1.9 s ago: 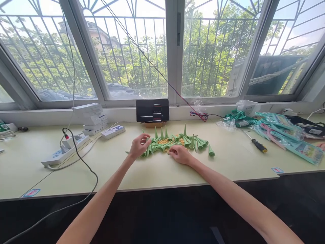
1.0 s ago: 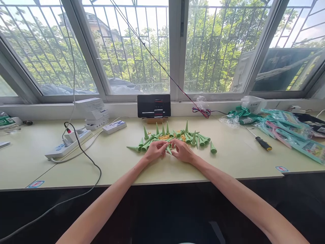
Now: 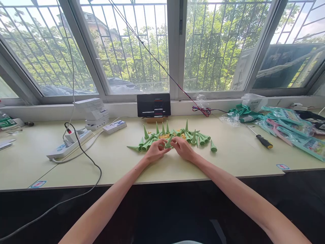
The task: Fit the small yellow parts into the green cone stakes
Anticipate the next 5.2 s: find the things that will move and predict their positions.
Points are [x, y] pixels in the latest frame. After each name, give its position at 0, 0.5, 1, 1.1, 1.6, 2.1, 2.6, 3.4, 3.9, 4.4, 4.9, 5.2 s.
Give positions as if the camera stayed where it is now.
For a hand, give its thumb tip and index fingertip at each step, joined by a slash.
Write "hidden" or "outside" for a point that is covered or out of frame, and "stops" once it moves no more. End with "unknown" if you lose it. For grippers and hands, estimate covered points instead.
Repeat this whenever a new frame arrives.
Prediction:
green cone stake: [169, 142] [169, 146] [165, 137] [163, 136] [162, 137] [163, 137] [164, 138] [165, 137] [166, 140] stops
small yellow plastic part: hidden hidden hidden hidden hidden hidden [168, 148] [170, 144] [173, 138] [170, 139] stops
left hand: [170, 149]/[168, 144] [172, 151]/[169, 145] [168, 143]/[166, 142] [167, 141]/[164, 141] stops
right hand: [171, 143]/[171, 144] [171, 142]/[174, 146] [172, 142]/[172, 143] [172, 144]/[171, 145] [169, 148]/[170, 148] [169, 148]/[170, 150] [168, 151]/[168, 152] [170, 144]/[172, 149] [174, 138]/[172, 140] [172, 141]/[171, 141] stops

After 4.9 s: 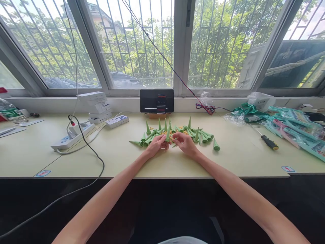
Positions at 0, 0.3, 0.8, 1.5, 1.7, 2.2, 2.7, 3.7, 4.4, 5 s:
left hand: [168, 136]/[170, 140] [168, 136]/[170, 140] [168, 136]/[171, 139] [169, 138]/[171, 139] [169, 138]/[172, 139] [170, 139]/[172, 139] [171, 140]/[172, 142] [172, 142]/[173, 140] [171, 141]/[172, 143] [172, 144]/[174, 142]
right hand: [172, 140]/[172, 138] [173, 140]/[172, 138] [174, 138]/[173, 137] [175, 137]/[175, 139] [175, 137]/[175, 140] [175, 137]/[176, 142] [175, 135]/[177, 142] [174, 139]/[180, 146] [173, 140]/[173, 143] [174, 140]/[175, 144]

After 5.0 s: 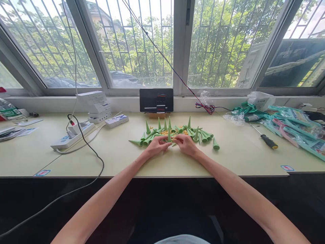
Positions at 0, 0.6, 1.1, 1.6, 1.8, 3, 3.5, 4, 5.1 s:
right hand: [173, 140]/[175, 143] [174, 140]/[177, 146] [174, 141]/[179, 147] [174, 141]/[179, 147] [174, 141]/[180, 147] [174, 142]/[180, 147] [174, 142]/[180, 147] [174, 142]/[180, 148] [172, 145]/[175, 148]

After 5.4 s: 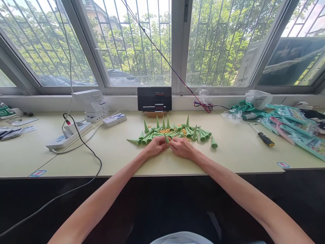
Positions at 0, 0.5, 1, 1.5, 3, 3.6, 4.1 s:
left hand: [171, 145]/[173, 143] [171, 145]/[173, 142] [171, 144]/[173, 142] [171, 144]/[173, 142] [171, 146]/[166, 147] stops

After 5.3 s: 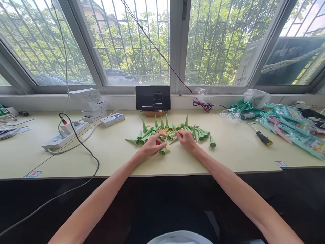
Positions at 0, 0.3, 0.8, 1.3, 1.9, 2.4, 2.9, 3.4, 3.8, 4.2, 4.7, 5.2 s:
left hand: [167, 144]/[167, 138] [167, 142]/[166, 142] [164, 137]/[164, 139] [164, 137]/[164, 139] [164, 137]/[164, 139] [164, 137]/[164, 139] [163, 137]/[164, 139] [167, 139]/[167, 139] [167, 139]/[167, 141] [166, 138]/[166, 140] [167, 139]/[164, 144] [168, 142]/[166, 147]
right hand: [176, 132]/[181, 140] [176, 133]/[179, 140] [174, 136]/[173, 137] [173, 139]/[174, 140] [173, 138]/[174, 140] [172, 139]/[172, 140] [172, 137]/[173, 139] [168, 136]/[170, 141] [170, 136]/[169, 140] [169, 136]/[170, 140] [173, 130]/[177, 139] [171, 136]/[172, 136]

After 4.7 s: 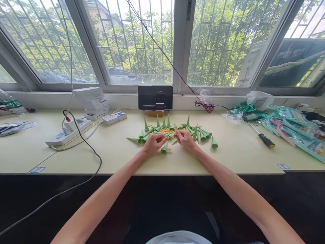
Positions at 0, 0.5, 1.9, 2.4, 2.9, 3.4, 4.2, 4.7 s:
green cone stake: [165, 148] [164, 149] [162, 132] [162, 132] [161, 130] [160, 128] [161, 127] [163, 129]
small yellow plastic part: [169, 150] [169, 150] [166, 135] [167, 135] [165, 133] stops
left hand: [169, 138]/[165, 143] [170, 142]/[168, 146] [166, 136]/[165, 135] [166, 136]/[164, 135] [166, 135]/[162, 129] [166, 133]/[165, 132] [165, 132]/[164, 134] [167, 134]/[168, 137]
right hand: [175, 130]/[179, 139] [173, 135]/[174, 136] [176, 133]/[176, 135] [174, 133]/[176, 134] [175, 132]/[177, 133] [175, 132]/[176, 133] stops

